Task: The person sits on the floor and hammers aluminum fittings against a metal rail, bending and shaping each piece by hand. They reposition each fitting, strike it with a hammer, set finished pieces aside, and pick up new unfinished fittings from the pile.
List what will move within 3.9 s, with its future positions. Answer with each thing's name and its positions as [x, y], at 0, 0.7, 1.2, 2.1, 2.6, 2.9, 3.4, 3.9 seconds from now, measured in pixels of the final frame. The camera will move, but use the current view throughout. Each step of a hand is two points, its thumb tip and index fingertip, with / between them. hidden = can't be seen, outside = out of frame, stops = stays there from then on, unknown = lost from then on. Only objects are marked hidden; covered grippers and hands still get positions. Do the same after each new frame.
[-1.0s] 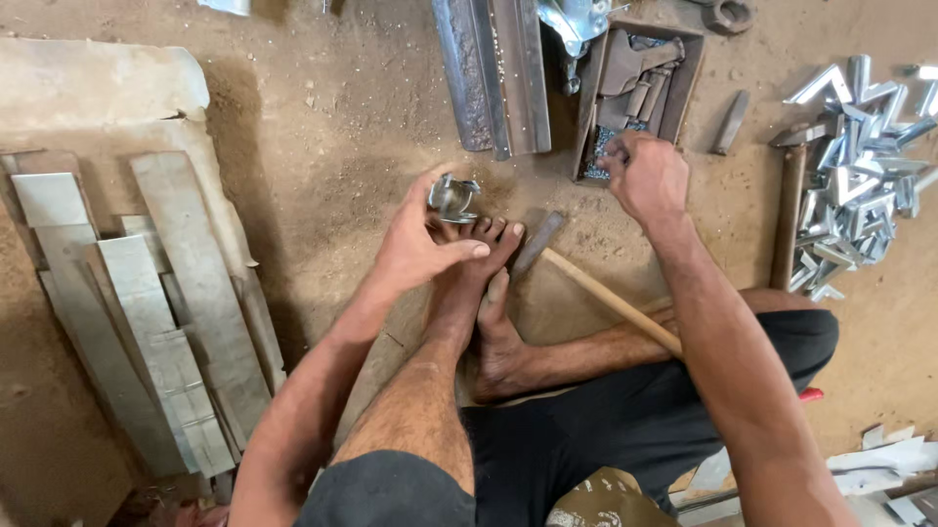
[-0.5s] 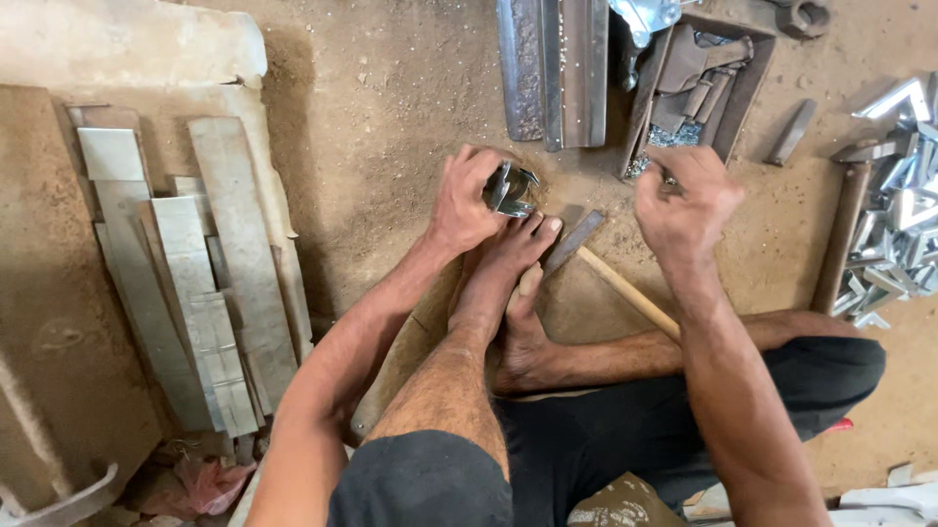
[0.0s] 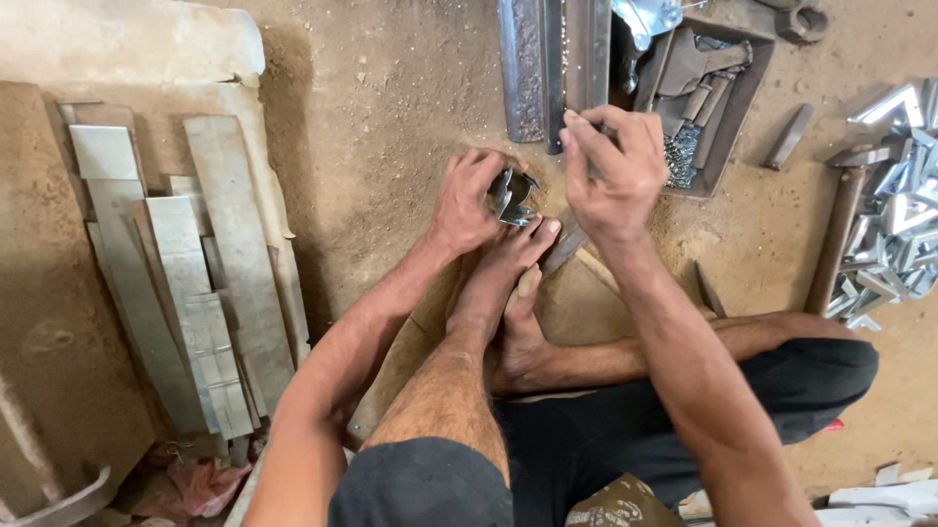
curved aluminum fitting: [514, 196] [517, 198] [516, 199] [509, 147] [507, 160] stops
hammer with light wooden handle: [598, 268] [598, 268] [598, 268] [637, 269] [643, 233] [641, 228] [659, 238] [629, 191]
left hand: [525, 203]/[517, 168] [517, 210]/[532, 160] [525, 191]/[538, 155] [510, 165]/[514, 137] [512, 173]/[516, 152] [515, 177]/[519, 154] [510, 173]/[515, 150] [510, 173]/[515, 146]
right hand: [563, 130]/[566, 114] [538, 196]/[526, 159] [512, 140]/[520, 126] [649, 319]/[668, 294] [649, 292]/[661, 288] [651, 292]/[663, 283] [648, 275]/[661, 264] [641, 270]/[656, 272]

